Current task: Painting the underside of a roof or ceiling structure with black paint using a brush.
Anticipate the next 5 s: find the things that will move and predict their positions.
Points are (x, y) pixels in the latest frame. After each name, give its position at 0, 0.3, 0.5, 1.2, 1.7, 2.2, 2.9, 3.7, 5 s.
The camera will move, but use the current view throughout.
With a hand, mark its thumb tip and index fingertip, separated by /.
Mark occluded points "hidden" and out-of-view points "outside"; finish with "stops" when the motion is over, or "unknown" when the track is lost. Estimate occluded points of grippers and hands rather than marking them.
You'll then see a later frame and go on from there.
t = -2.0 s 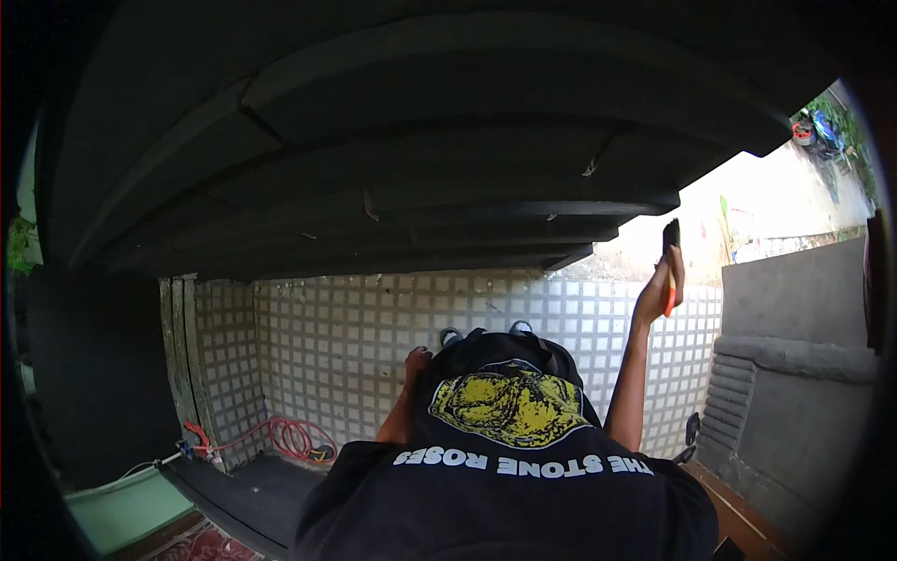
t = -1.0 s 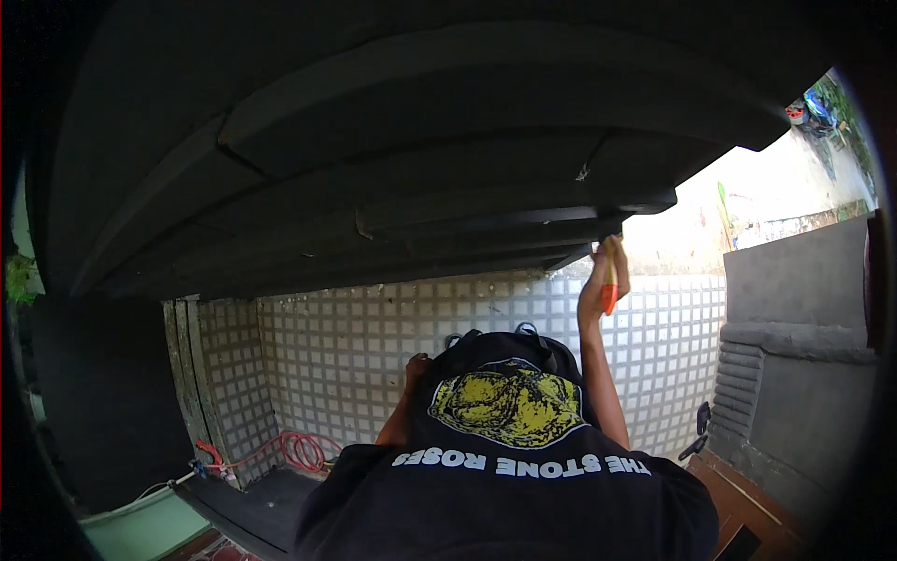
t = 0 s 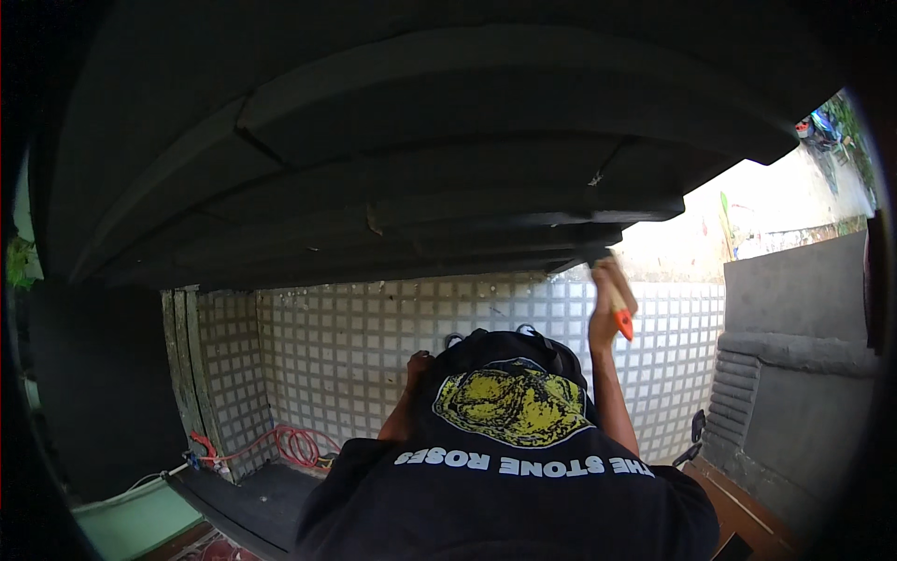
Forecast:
wooden paintbrush with orange-tipped handle: (612, 292) (633, 265) (587, 285) (515, 275) (503, 273) (531, 277) (447, 274) (435, 270) (434, 311)
left hand: (431, 357)/(432, 354) (427, 354)/(424, 350) (433, 355)/(434, 350) (418, 363)/(417, 353) (409, 378)/(410, 374) (402, 368)/(399, 361) (397, 366)/(395, 359) (398, 344)/(393, 335) (436, 282)/(399, 256)
right hand: (598, 275)/(600, 262) (630, 253)/(632, 240) (581, 271)/(582, 258) (509, 266)/(495, 253) (490, 265)/(484, 258) (519, 275)/(514, 267) (438, 276)/(429, 268) (427, 270)/(415, 264) (426, 334)/(411, 295)

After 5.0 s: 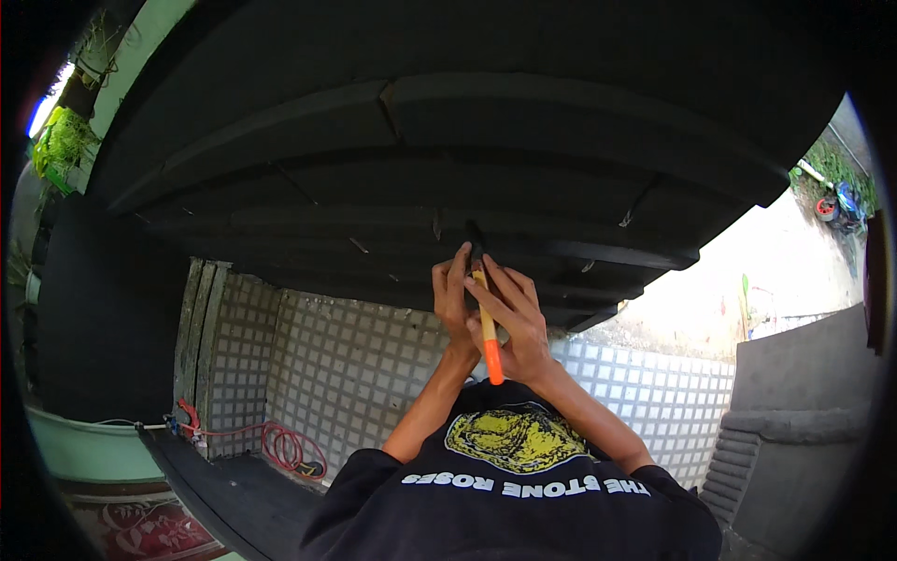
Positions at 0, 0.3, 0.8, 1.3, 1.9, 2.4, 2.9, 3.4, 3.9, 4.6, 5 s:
wooden paintbrush with orange-tipped handle: (485, 304) (416, 267) (655, 250) (408, 209) (468, 207) (442, 223) (405, 220) (548, 254) (486, 246) (486, 224) (455, 218)
left hand: (491, 282)/(466, 250) (435, 240)/(420, 218) (679, 239)/(677, 219) (428, 164)/(411, 153) (484, 160)/(475, 145) (458, 180)/(448, 168) (417, 178)/(403, 166) (560, 230)/(554, 204) (501, 215)/(496, 190) (493, 218)/(488, 203) (473, 207)/(467, 195)
right hand: (472, 325)/(470, 283) (529, 334)/(525, 294) (558, 366)/(552, 341) (559, 368)/(552, 349) (558, 369)/(550, 350) (557, 371)/(551, 353) (559, 368)/(554, 350) (552, 363)/(544, 348) (552, 368)/(544, 351) (553, 356)/(545, 338) (554, 357)/(546, 339)

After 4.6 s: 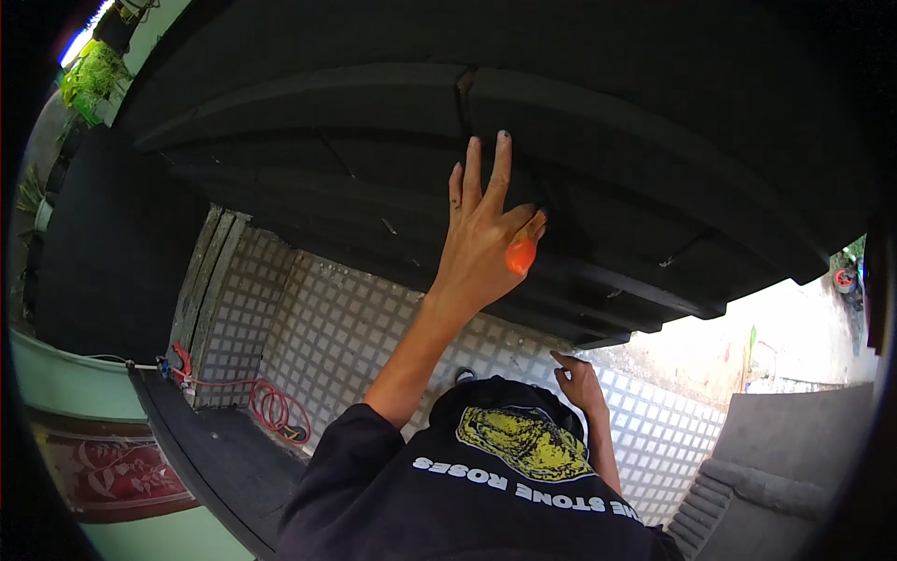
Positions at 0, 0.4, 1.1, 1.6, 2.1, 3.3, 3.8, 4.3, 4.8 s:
wooden paintbrush with orange-tipped handle: (531, 236) (502, 224) (448, 225) (402, 206) (419, 198) (486, 296) (507, 304) (435, 284) (491, 305)
left hand: (540, 230)/(538, 214) (523, 216)/(519, 202) (476, 176)/(461, 156) (419, 163)/(405, 153) (445, 154)/(440, 139) (511, 283)/(506, 269) (531, 293)/(528, 281) (454, 266)/(446, 258) (519, 286)/(516, 278)
right hand: (560, 372)/(556, 352) (561, 372)/(556, 353) (565, 373)/(560, 353) (565, 372)/(561, 353) (566, 378)/(562, 357) (580, 380)/(574, 362) (582, 388)/(576, 369) (589, 388)/(585, 369) (577, 354)/(574, 345)

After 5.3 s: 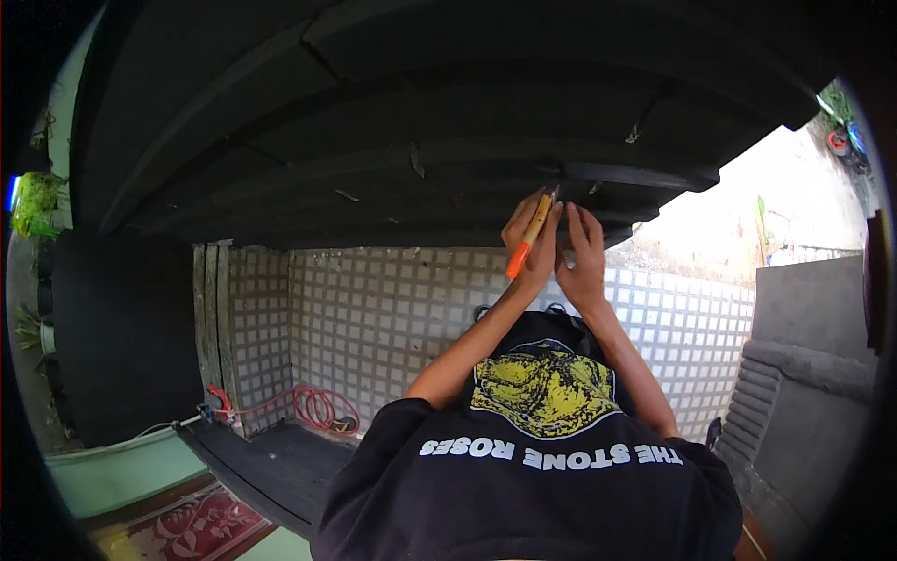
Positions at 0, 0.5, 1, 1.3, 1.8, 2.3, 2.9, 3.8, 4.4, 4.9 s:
wooden paintbrush with orange-tipped handle: (538, 223) (531, 237) (682, 247) (642, 237) (717, 246) (669, 235) (662, 237) (676, 241) (693, 244) (705, 240)
left hand: (548, 207)/(543, 193) (536, 258)/(530, 204) (491, 244)/(482, 206) (496, 244)/(485, 210) (486, 234)/(478, 211) (491, 235)/(478, 210) (493, 237)/(478, 211) stops
right hand: (558, 247)/(567, 209) (530, 231)/(533, 203) (682, 231)/(691, 221) (636, 218)/(647, 206) (710, 228)/(721, 218) (656, 219)/(666, 205) (649, 220)/(655, 210) (670, 225)/(677, 214) (683, 229)/(692, 217) (697, 225)/(705, 215)

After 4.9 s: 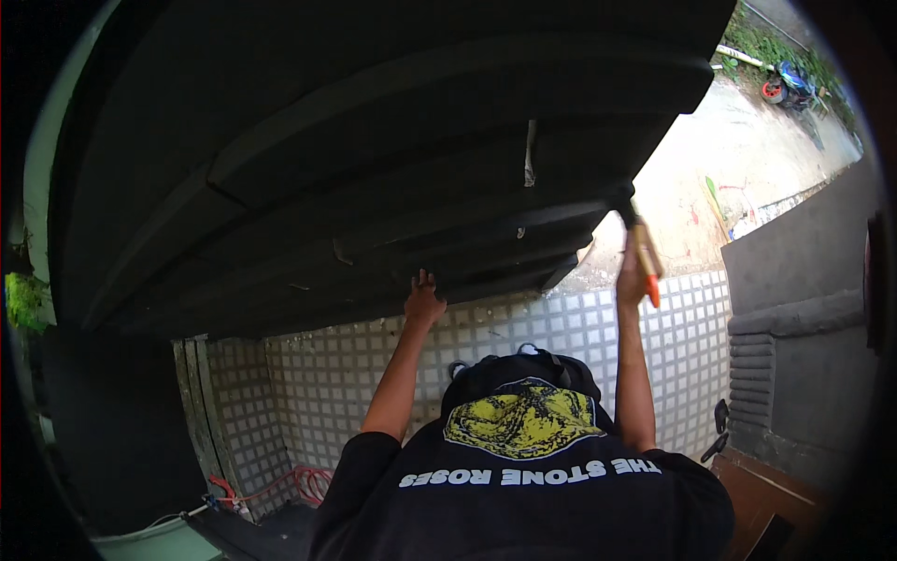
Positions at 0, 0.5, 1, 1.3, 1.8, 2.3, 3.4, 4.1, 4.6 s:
wooden paintbrush with orange-tipped handle: (641, 248) (500, 281) (497, 274) (421, 304) (365, 342) (369, 297) (381, 306) (398, 297) (380, 307)
left hand: (443, 301)/(429, 274) (449, 295)/(432, 269) (454, 298)/(437, 269) (429, 327)/(408, 300) (376, 331)/(358, 321) (371, 280)/(359, 276) (380, 286)/(371, 284) (400, 284)/(391, 281) (384, 285)/(378, 283)
right hand: (630, 237)/(636, 224) (488, 267)/(486, 250) (480, 257)/(482, 240) (409, 299)/(402, 281) (382, 341)/(364, 317) (484, 303)/(474, 298) (526, 295)/(520, 291) (531, 296)/(524, 296) (531, 300)/(524, 298)

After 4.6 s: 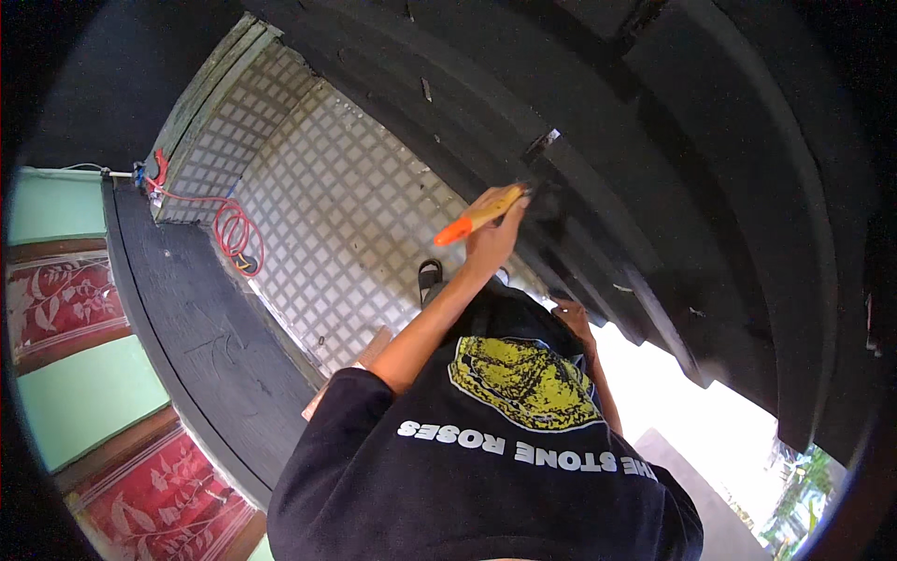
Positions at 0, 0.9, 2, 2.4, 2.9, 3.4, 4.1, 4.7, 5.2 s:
wooden paintbrush with orange-tipped handle: (495, 210) (495, 195) (521, 238) (527, 241) (495, 223) (501, 224) (486, 229) (576, 292) (499, 201)
left hand: (522, 203)/(518, 194) (530, 190)/(522, 182) (545, 221)/(529, 198) (547, 226)/(535, 204) (531, 222)/(531, 209) (521, 208)/(522, 193) (502, 224)/(505, 210) (587, 282)/(595, 273) (527, 190)/(528, 175)
right hand: (553, 313)/(550, 304) (553, 306)/(552, 293) (556, 309)/(555, 307) (553, 308)/(551, 303) (539, 309)/(536, 297) (534, 313)/(532, 301) (531, 316)/(527, 304) unknown

